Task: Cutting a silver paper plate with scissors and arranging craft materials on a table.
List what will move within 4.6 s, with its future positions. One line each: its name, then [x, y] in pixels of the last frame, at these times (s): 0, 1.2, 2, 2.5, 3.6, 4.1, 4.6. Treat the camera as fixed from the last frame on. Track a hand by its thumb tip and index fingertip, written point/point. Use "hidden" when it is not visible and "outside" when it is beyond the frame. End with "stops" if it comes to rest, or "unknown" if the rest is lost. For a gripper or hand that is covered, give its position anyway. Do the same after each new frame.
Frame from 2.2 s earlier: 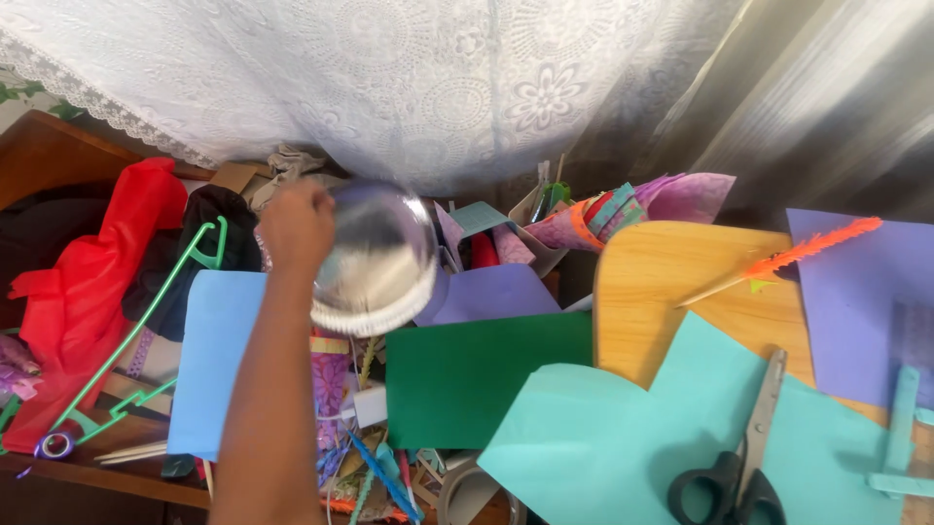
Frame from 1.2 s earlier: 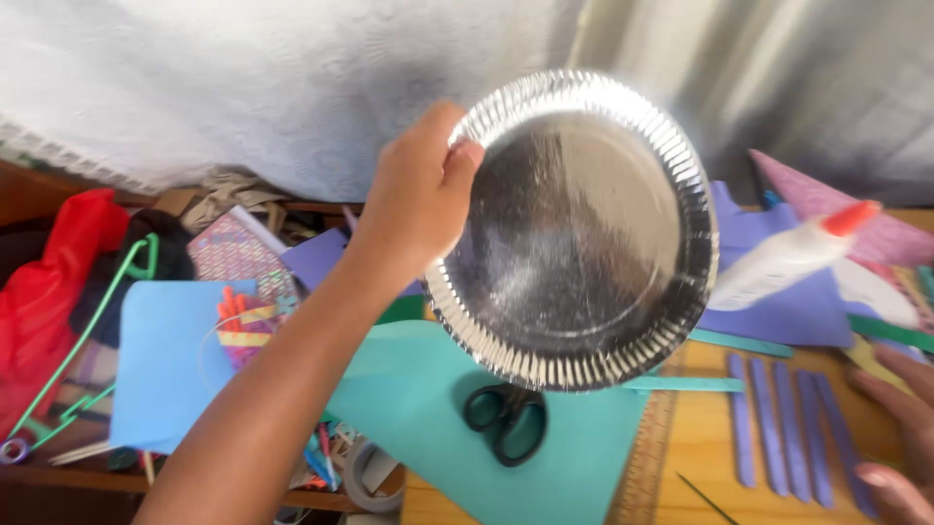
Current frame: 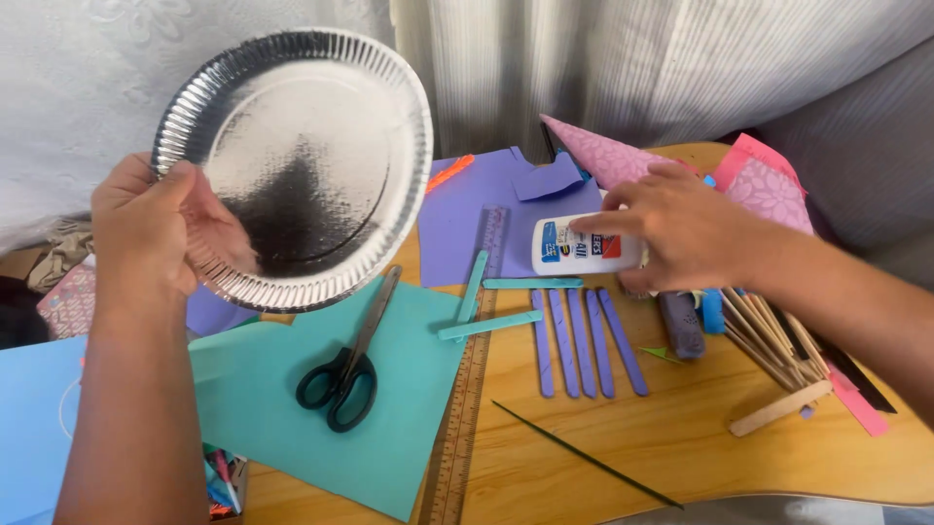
silver paper plate: [292, 171] [232, 192] [613, 240] [618, 263] [580, 255] [595, 235] [620, 285]
white glue bottle with orange cap: [587, 245] hidden [385, 203] stops
left hand: [187, 165]/[189, 182] [102, 194]/[100, 209] [493, 235]/[498, 221] [529, 257]/[536, 243] [463, 237]/[501, 218] [492, 258]/[489, 237] [494, 274]/[492, 261]
right hand: [617, 284]/[573, 224] [420, 162]/[378, 162] [700, 269]/[693, 249] [624, 370]/[634, 243] [681, 232]/[624, 252] [806, 206]/[648, 210] [792, 203]/[672, 206]

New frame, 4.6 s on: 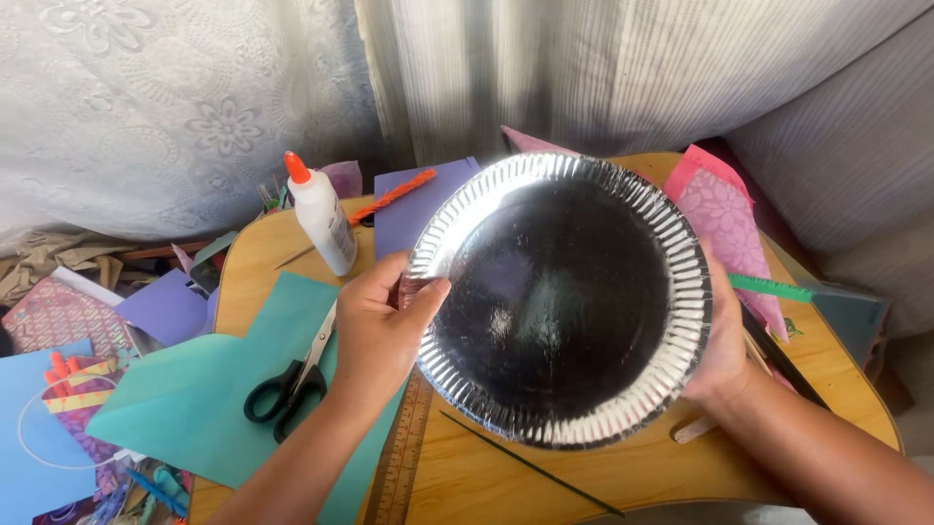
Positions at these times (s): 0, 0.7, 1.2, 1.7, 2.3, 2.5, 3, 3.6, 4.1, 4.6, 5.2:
silver paper plate: [558, 299] [558, 233] [545, 237] [564, 252] [583, 300] [591, 299] [567, 300] [567, 303] [565, 307] [423, 203] [554, 307]
left hand: [437, 289]/[435, 276] [333, 320]/[330, 305] [440, 272]/[438, 264] [448, 283]/[443, 280] [519, 324]/[521, 303] [515, 317]/[529, 316] [543, 341]/[545, 312] [535, 338]/[532, 331] [536, 331]/[540, 339] [418, 264]/[416, 232] [544, 344]/[546, 326]
right hand: [713, 219]/[610, 221] [646, 240]/[639, 227] [625, 258]/[626, 249] [752, 232]/[612, 218] [617, 315]/[587, 282] [592, 319]/[585, 267] [620, 302]/[579, 279] [595, 305]/[583, 286] [584, 299]/[578, 294] [661, 256]/[638, 211] [584, 350]/[563, 291]

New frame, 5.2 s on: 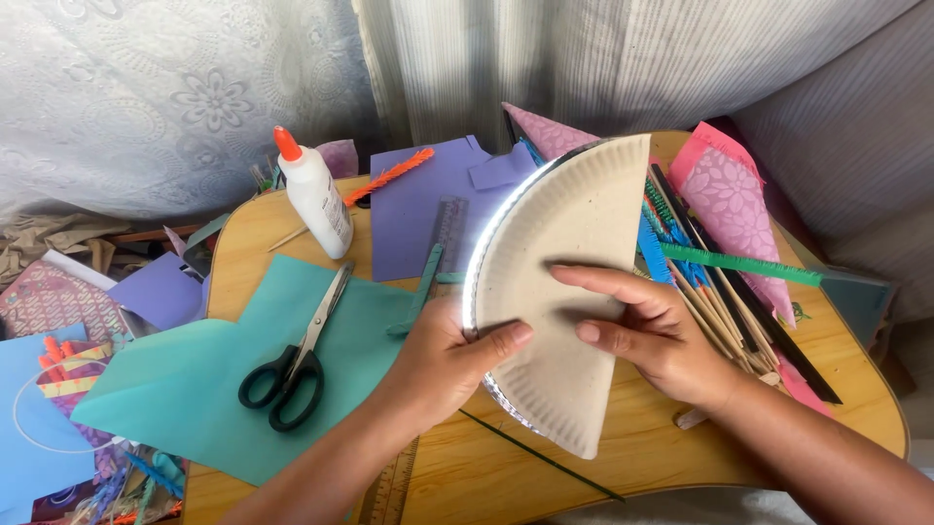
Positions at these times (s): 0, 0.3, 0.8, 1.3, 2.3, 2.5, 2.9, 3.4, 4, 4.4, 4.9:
silver paper plate: [558, 289] [560, 289] [559, 295] [559, 297] [535, 290] [524, 292] [576, 271] [549, 215] [553, 192] [551, 193] [559, 187]
left hand: [547, 326]/[550, 308] [540, 330]/[543, 314] [515, 303]/[523, 311] [500, 304]/[503, 337] [453, 263]/[504, 269] [436, 250]/[480, 241] [441, 258]/[452, 265] [437, 247]/[433, 217] [433, 257]/[435, 242] [432, 258]/[435, 247] [438, 254]/[434, 227]
right hand: [587, 333]/[567, 272] [575, 333]/[572, 248] [568, 337]/[565, 250] [563, 344]/[570, 241] [638, 300]/[639, 182] [688, 282]/[607, 190] [779, 244]/[641, 199] [632, 265]/[634, 241] [619, 260]/[628, 235] [618, 258]/[625, 237] [620, 249]/[629, 234]

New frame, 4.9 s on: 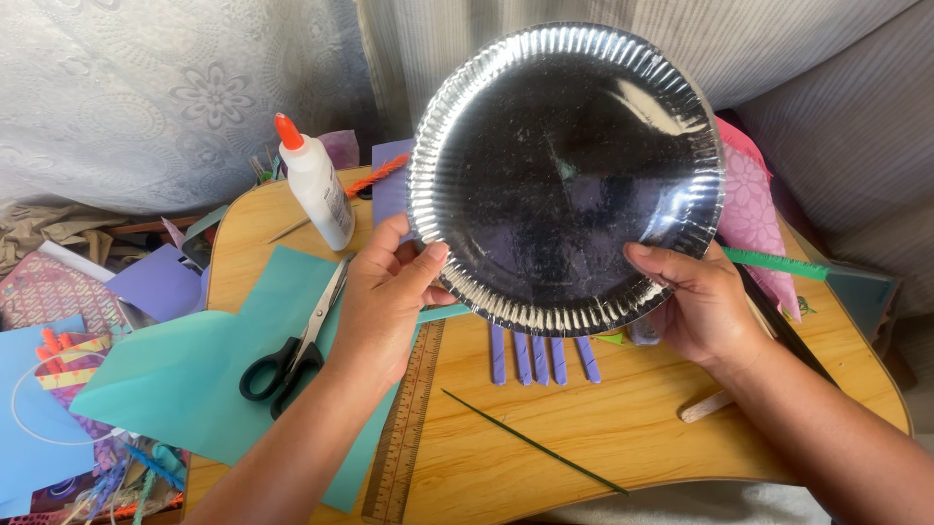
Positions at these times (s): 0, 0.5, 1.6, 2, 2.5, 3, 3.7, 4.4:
silver paper plate: [565, 179] [623, 144] [589, 202] [580, 176] [581, 158] [586, 150] [714, 83] [688, 101]
black-handled scissors: [299, 347] [299, 347] [299, 347] [299, 347] [296, 350] [293, 365] [461, 281] [519, 337]
left hand: [441, 247]/[437, 220] [438, 245]/[434, 215] [448, 256]/[446, 256] [349, 272]/[347, 263] [293, 383]/[263, 375] [275, 391]/[249, 392] [481, 331]/[471, 305] [530, 382]/[532, 331]
right hand: [626, 244]/[636, 228] [667, 224]/[677, 201] [790, 208]/[676, 162] [687, 206]/[635, 210] [677, 205]/[659, 195] [686, 200]/[671, 191] [795, 156]/[786, 178] [771, 173]/[765, 155]

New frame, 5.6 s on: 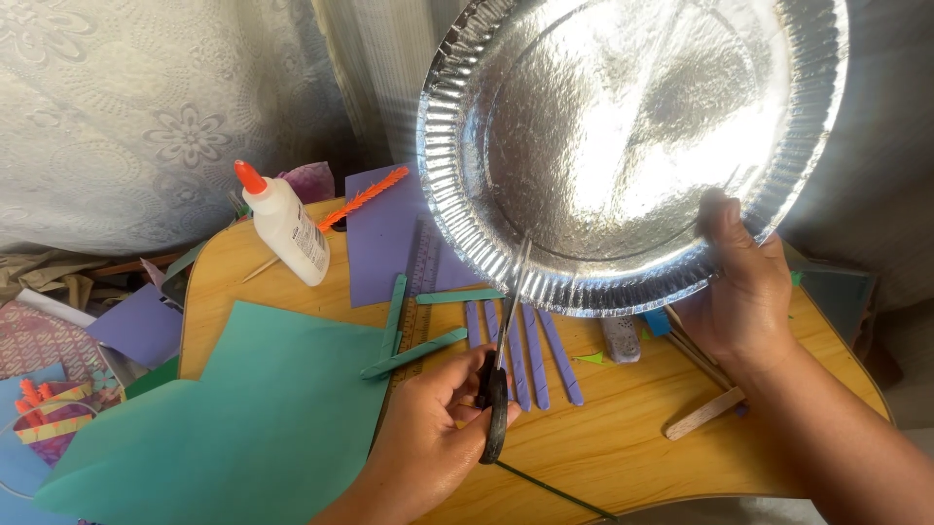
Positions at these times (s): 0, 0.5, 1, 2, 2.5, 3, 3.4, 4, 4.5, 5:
silver paper plate: [632, 128] [626, 127] [604, 141] [594, 154] [574, 167] [565, 178] [582, 165] [581, 173] [573, 167] [553, 177]
black-handled scissors: [499, 360] [501, 357] [497, 352] [493, 351] [487, 348] [482, 349] [477, 347] [469, 346] stops
left hand: [517, 411]/[515, 373] [517, 405]/[515, 375] [515, 403]/[511, 369] [514, 398]/[514, 371] [512, 394]/[512, 367] [510, 392]/[498, 381] [507, 390]/[487, 388] [506, 388]/[475, 395] [502, 386]/[485, 390] [501, 379]/[480, 387]
right hand: [724, 204]/[711, 187] [686, 217]/[704, 191] [636, 263]/[662, 211] [628, 270]/[655, 208] [611, 285]/[626, 221] [608, 292]/[624, 241] [608, 290]/[614, 295] [606, 296]/[603, 289] [597, 286]/[595, 276] [590, 300]/[594, 245]

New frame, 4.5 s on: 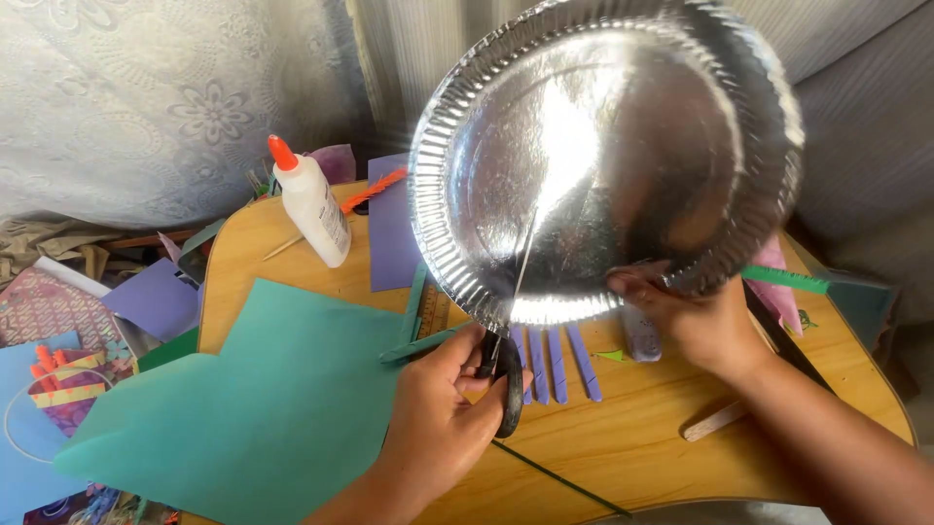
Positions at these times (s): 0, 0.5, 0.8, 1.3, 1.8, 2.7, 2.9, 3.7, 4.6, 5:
silver paper plate: [603, 160] [582, 170] [584, 167] [586, 168] [571, 187] [554, 212] [552, 215] [537, 236] [513, 266] [506, 282]
black-handled scissors: [506, 324] [505, 323] [504, 324] [505, 323] [497, 315] [488, 304] [488, 305] [489, 290] [475, 276] [467, 272]
left hand: [522, 376]/[505, 378] [521, 369]/[499, 376] [520, 372]/[504, 374] [518, 368]/[507, 374] [511, 359]/[502, 366] [495, 344]/[499, 323] [491, 349]/[502, 339] [501, 378]/[489, 368] [449, 430]/[444, 426] [455, 438]/[450, 435]
right hand: [619, 283]/[618, 272] [612, 296]/[619, 241] [618, 302]/[616, 278] [612, 302]/[615, 280] [605, 311]/[610, 295] [593, 324]/[592, 317] [589, 322]/[600, 315] [578, 328]/[582, 302] [571, 354]/[572, 346] [562, 361]/[557, 336]

